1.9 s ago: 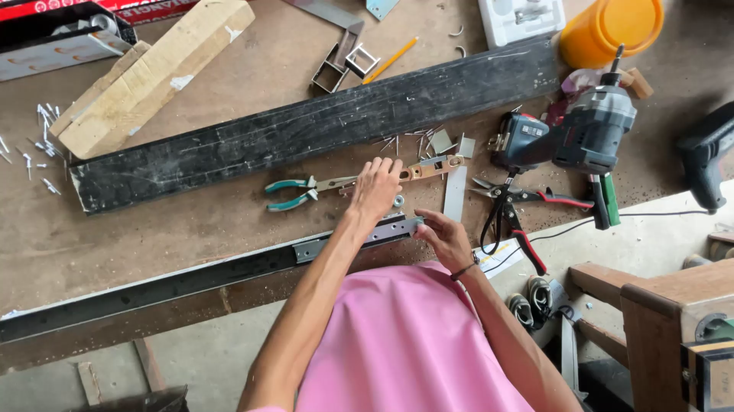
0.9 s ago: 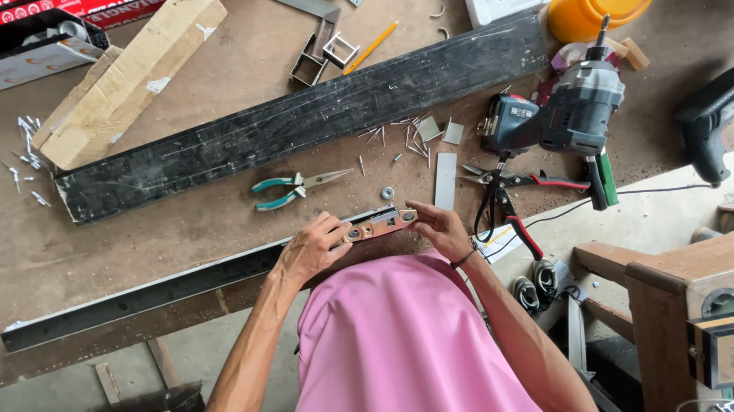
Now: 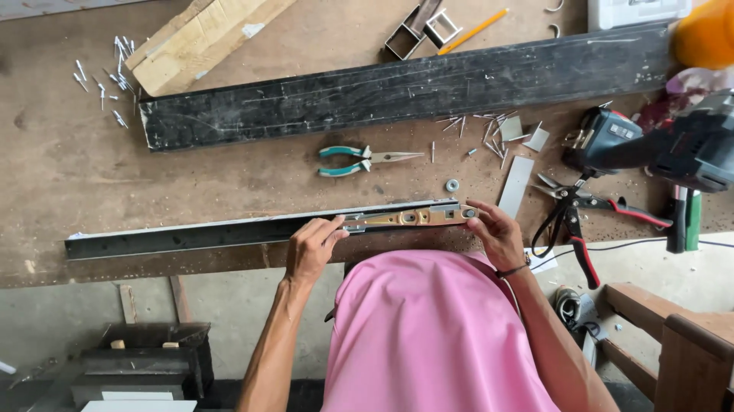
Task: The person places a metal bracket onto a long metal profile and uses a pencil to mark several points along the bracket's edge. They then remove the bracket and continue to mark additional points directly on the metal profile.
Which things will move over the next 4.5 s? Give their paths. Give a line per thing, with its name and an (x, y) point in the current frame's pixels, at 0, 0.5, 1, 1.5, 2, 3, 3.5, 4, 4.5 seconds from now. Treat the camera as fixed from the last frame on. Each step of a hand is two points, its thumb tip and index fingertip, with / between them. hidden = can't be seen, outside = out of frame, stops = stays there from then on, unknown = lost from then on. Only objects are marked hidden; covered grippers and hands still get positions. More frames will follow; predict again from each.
right hand: (473, 221)/(472, 200) (475, 222)/(475, 201) (476, 220)/(475, 202) (457, 227)/(467, 202) stops

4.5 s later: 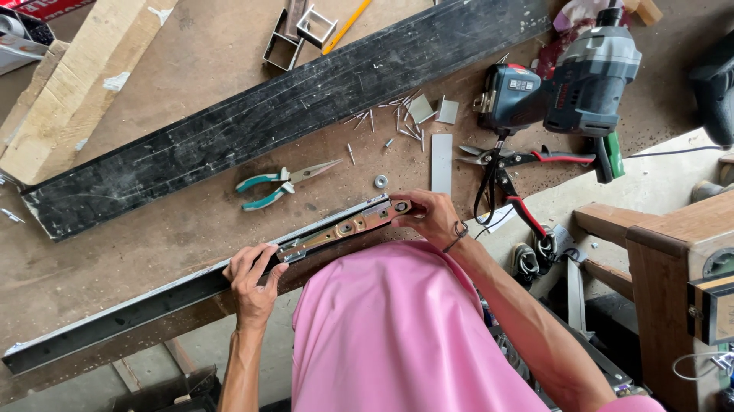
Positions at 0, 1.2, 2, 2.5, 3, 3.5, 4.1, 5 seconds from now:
brass-coloured metal bracket: (345, 228) (344, 229) (343, 230) (343, 230) (343, 229) (339, 232) (343, 234) (327, 237)
yellow pencil: (349, 24) (349, 24) (349, 24) (349, 24) (349, 24) (349, 24) (354, 24) (379, 252)
right hand: (392, 224)/(391, 196) (401, 221)/(397, 195) (404, 219)/(397, 198) (405, 220)/(397, 196) (407, 222)/(402, 192) (465, 197)/(469, 201) (372, 17)/(356, 1) (343, 244)/(345, 243)

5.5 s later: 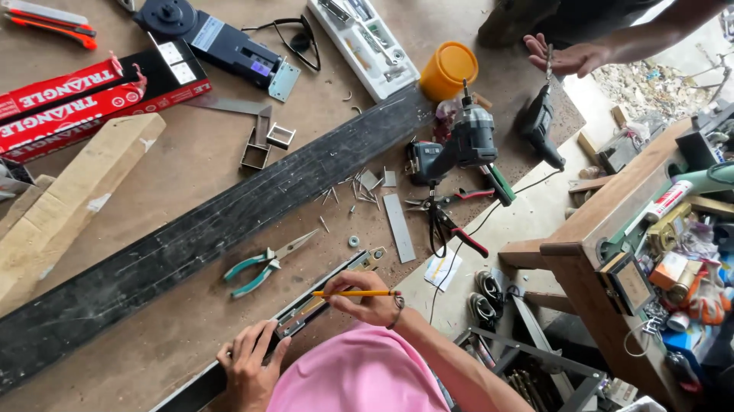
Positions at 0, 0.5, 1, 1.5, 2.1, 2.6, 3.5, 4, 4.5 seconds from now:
yellow pencil: (357, 293) (335, 290) (324, 293) (325, 298) (324, 300) (335, 305) (334, 316) stops
right hand: (328, 299)/(326, 295) (316, 301)/(308, 301) (303, 306)/(298, 305) (304, 310)/(300, 310) (303, 312)/(299, 311) (313, 314)/(308, 317) (314, 322)/(308, 323) stops

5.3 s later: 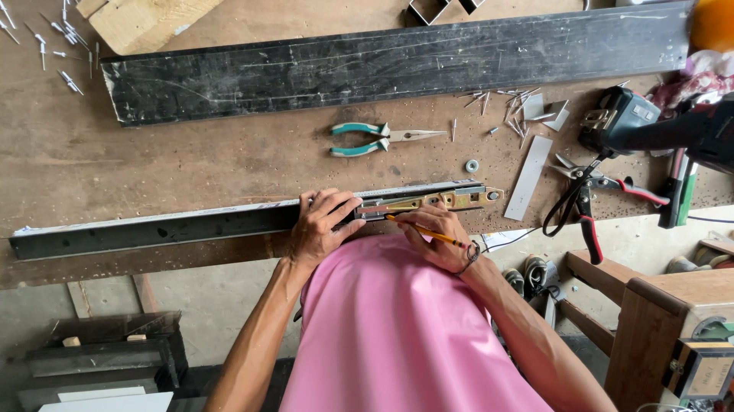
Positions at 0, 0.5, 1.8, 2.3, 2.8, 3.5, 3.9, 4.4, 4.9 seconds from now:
brass-coloured metal bracket: (428, 200) (415, 205) (413, 204) (412, 203) (428, 201) stops
yellow pencil: (425, 230) (429, 217) (425, 212) (423, 212) (436, 235) (429, 230) stops
right hand: (402, 226)/(395, 221) (404, 212)/(398, 208) (402, 205)/(396, 204) (400, 205)/(396, 203) (412, 229)/(405, 224) (403, 224)/(396, 220) stops

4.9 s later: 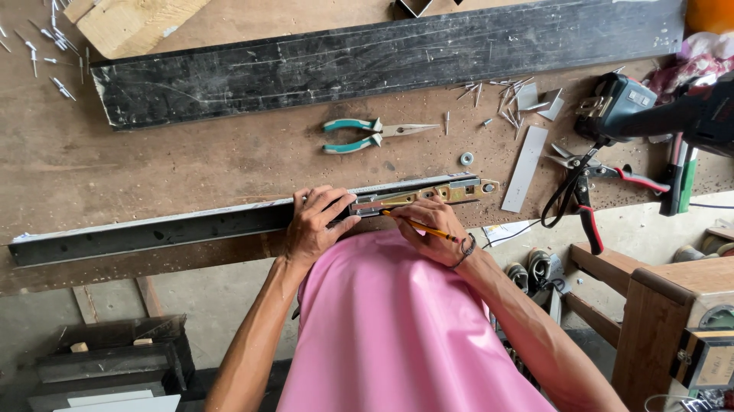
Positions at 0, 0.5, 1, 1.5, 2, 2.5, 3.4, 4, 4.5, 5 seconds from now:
yellow pencil: (421, 225) (430, 227) (496, 235) (502, 216) (499, 184) (522, 178) (517, 186) (544, 181) (513, 165) (506, 156)
right hand: (397, 220)/(391, 217) (405, 222)/(396, 219) (466, 222)/(458, 217) (474, 203)/(466, 194) (474, 182)/(464, 175) (495, 183)/(496, 166) (494, 185)/(496, 170) (544, 178)/(512, 160) (479, 166)/(474, 168) (471, 161)/(464, 167)

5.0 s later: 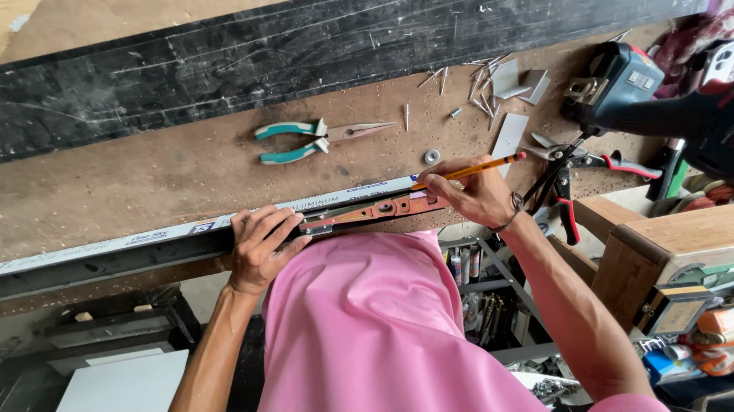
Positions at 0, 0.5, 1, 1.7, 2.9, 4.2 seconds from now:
brass-coloured metal bracket: (382, 209) (381, 209) (381, 209) (381, 209) (381, 209) (366, 220)
yellow pencil: (468, 171) (463, 166) (463, 166) (460, 166) (496, 155) (365, 227)
right hand: (427, 177)/(419, 182) (422, 173)/(416, 182) (424, 173)/(416, 180) (421, 173)/(417, 183) (446, 155)/(435, 171) (336, 226)/(331, 220)

